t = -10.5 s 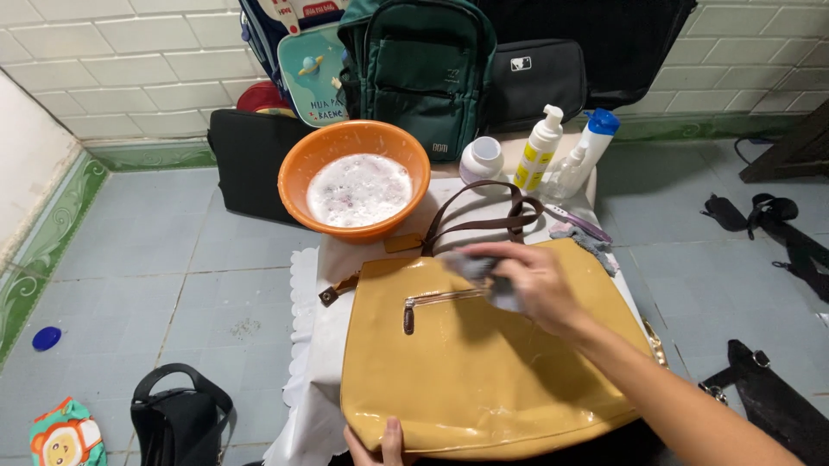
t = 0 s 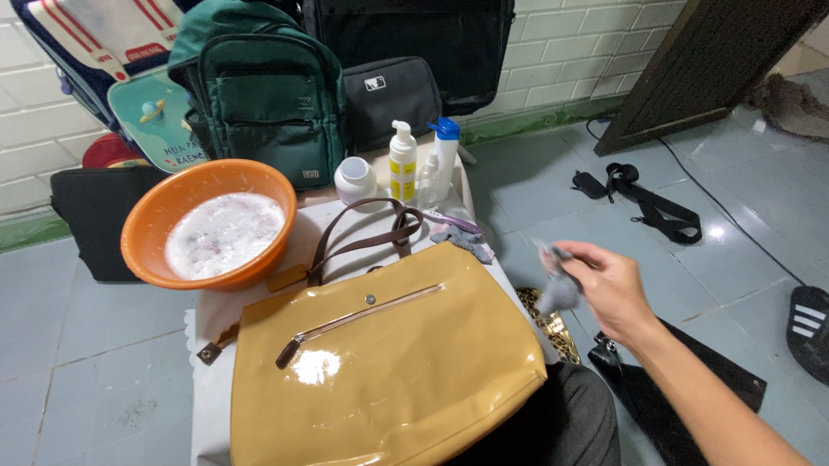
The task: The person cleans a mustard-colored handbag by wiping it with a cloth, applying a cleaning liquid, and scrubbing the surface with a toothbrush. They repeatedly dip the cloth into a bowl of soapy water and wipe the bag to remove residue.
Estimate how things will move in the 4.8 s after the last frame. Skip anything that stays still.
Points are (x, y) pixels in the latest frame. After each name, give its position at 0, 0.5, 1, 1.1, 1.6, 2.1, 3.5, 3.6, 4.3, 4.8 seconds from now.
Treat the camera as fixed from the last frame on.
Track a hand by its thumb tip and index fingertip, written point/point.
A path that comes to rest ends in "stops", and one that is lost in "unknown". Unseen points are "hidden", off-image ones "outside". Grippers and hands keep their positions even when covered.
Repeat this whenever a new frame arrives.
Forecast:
grey and pink cleaning cloth: (557, 281) (379, 346) outside (454, 428) (385, 409) (407, 358) (393, 359) (396, 356) (386, 364) (316, 301)
right hand: (560, 262)/(552, 247) (420, 392)/(382, 358) (441, 464)/(410, 463) (464, 423)/(440, 410) (406, 421)/(391, 407) (430, 349)/(414, 311) (424, 342)/(414, 325) (423, 350)/(424, 295) (405, 329)/(399, 340) (315, 319)/(311, 272)

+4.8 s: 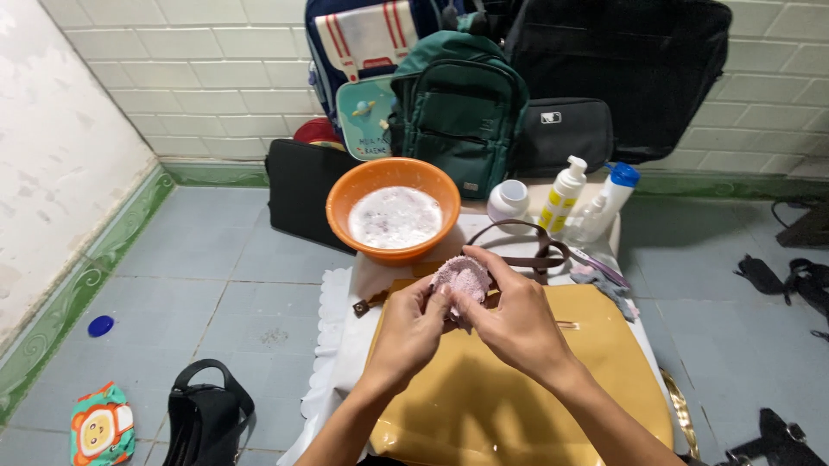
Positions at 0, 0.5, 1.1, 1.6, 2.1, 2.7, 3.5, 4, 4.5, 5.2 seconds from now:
grey and pink cleaning cloth: (461, 281) (402, 280) (347, 208) (341, 211) (341, 198) (355, 198) (387, 240) (395, 242) (396, 233) (399, 183)
left hand: (450, 286)/(467, 293) (372, 261)/(386, 262) (346, 202)/(363, 196) (328, 198)/(343, 195) (326, 186)/(343, 181) (338, 189)/(355, 183) (383, 229)/(389, 228) (392, 238)/(393, 231) (382, 227)/(381, 221) (395, 159)/(390, 167)
right hand: (459, 294)/(462, 256) (466, 297)/(443, 290) (458, 231)/(437, 220) (374, 211)/(365, 207) (404, 250)/(389, 263) (412, 269)/(422, 277) (410, 281)/(423, 289) (409, 280)/(422, 289) (410, 281)/(426, 290) (392, 211)/(394, 177)

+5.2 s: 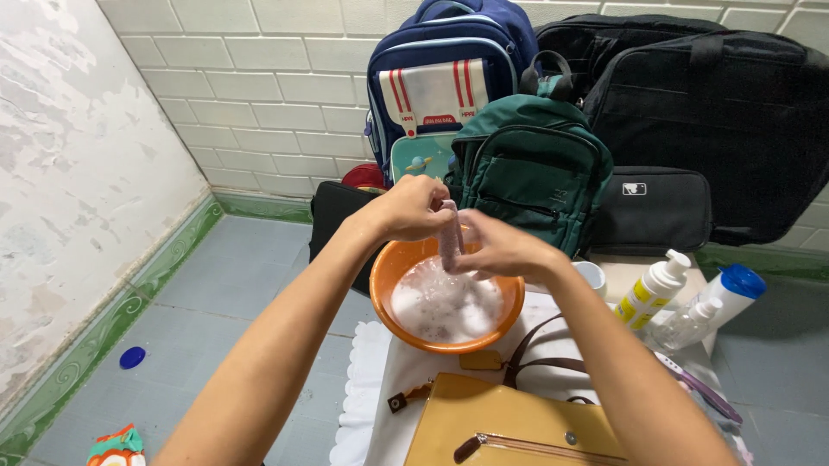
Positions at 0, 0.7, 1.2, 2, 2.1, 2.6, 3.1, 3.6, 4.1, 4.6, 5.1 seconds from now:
grey and pink cleaning cloth: (451, 237) (438, 237) (439, 238) (439, 250) (442, 260) (442, 256) (416, 193) (418, 222) (420, 225) (567, 435) outside
left hand: (449, 212)/(443, 219) (428, 246)/(440, 245) (440, 262)/(437, 258) (440, 266)/(433, 258) (438, 266)/(428, 265) (437, 259)/(424, 269) (432, 197)/(428, 218) (416, 232)/(417, 233) (438, 241)/(431, 257) (549, 427)/(553, 409) outside
right hand: (442, 268)/(446, 230) (440, 226)/(443, 247) (424, 230)/(430, 247) (433, 233)/(430, 250) (436, 239)/(443, 250) (455, 253)/(450, 269) (470, 216)/(456, 211) (459, 223)/(449, 226) (458, 257)/(446, 239) (565, 454)/(550, 458) outside

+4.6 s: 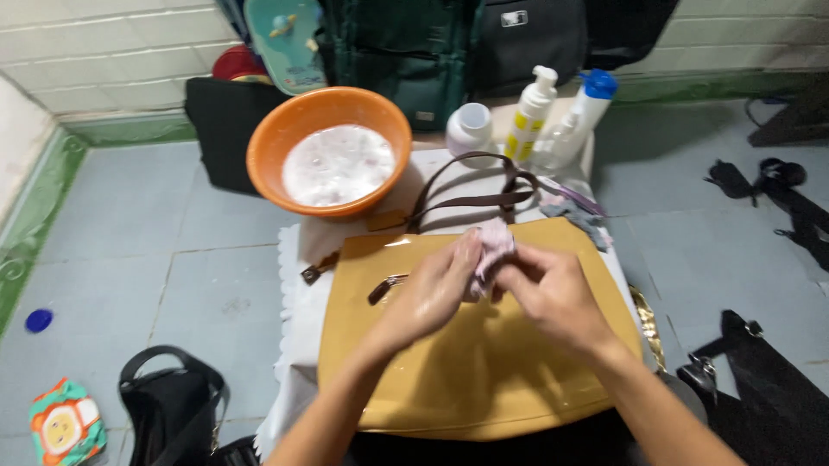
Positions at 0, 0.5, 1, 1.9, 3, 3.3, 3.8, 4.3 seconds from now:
grey and pink cleaning cloth: (492, 252) (534, 354) (533, 397) (535, 394) (545, 383) (591, 403) (611, 416) (520, 285)
left hand: (473, 245)/(479, 236) (534, 353)/(524, 360) (515, 381)/(504, 399) (537, 419)/(538, 400) (459, 328)/(468, 323) (587, 427)/(582, 392) (591, 444)/(595, 424) unknown
right hand: (493, 270)/(481, 276) (545, 357)/(535, 356) (549, 396)/(558, 409) (548, 389)/(551, 407) (622, 365)/(604, 342) (647, 404)/(601, 383) unknown

